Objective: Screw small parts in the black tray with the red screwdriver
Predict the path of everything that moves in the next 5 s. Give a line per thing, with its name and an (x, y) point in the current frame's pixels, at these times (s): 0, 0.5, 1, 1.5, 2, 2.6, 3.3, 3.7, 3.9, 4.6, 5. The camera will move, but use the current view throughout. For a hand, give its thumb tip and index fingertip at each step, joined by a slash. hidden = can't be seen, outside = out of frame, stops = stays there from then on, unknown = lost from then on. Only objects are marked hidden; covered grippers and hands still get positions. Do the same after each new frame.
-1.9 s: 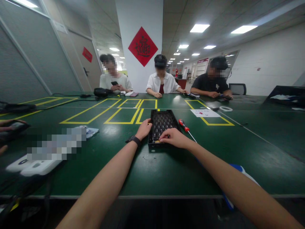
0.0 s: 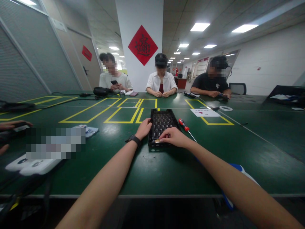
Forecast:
right hand: (160, 141)/(160, 140) (161, 141)/(159, 140) (160, 141)/(160, 140) (160, 142)/(159, 139) (161, 141)/(160, 141) (160, 141)/(160, 140) (161, 140)/(160, 140) (160, 141)/(160, 141) (160, 141)/(160, 140) (160, 141)/(160, 141) (162, 130)/(161, 133)

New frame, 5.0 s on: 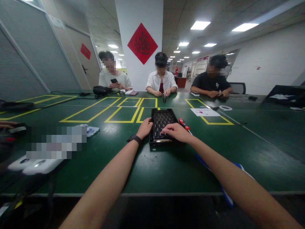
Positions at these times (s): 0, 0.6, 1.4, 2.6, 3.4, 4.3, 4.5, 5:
red and black screwdriver: (186, 127) (186, 127) (186, 127) (185, 126) (178, 111) (176, 116) stops
left hand: (151, 123)/(152, 118) (151, 122)/(152, 118) (151, 122)/(152, 118) (151, 123)/(152, 118) (168, 133)/(165, 131) (167, 134)/(167, 132) (166, 136)/(166, 135) (166, 136)/(165, 134)
right hand: (164, 129)/(162, 133) (159, 130)/(161, 128) (156, 140)/(155, 140) (179, 123)/(185, 128) (176, 116)/(172, 115) (174, 118)/(168, 117) stops

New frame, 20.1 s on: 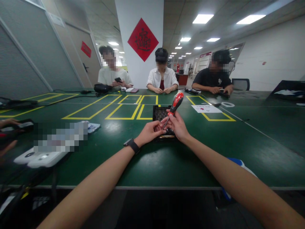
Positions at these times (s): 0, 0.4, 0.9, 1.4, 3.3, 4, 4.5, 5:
red and black screwdriver: (173, 110) (174, 111) (172, 109) (176, 110) hidden (180, 114) (173, 114) (177, 113)
left hand: (166, 131)/(163, 131) (165, 129)/(165, 129) (165, 131)/(163, 130) (166, 131)/(164, 129) (159, 123)/(162, 123) (154, 126)/(155, 120) stops

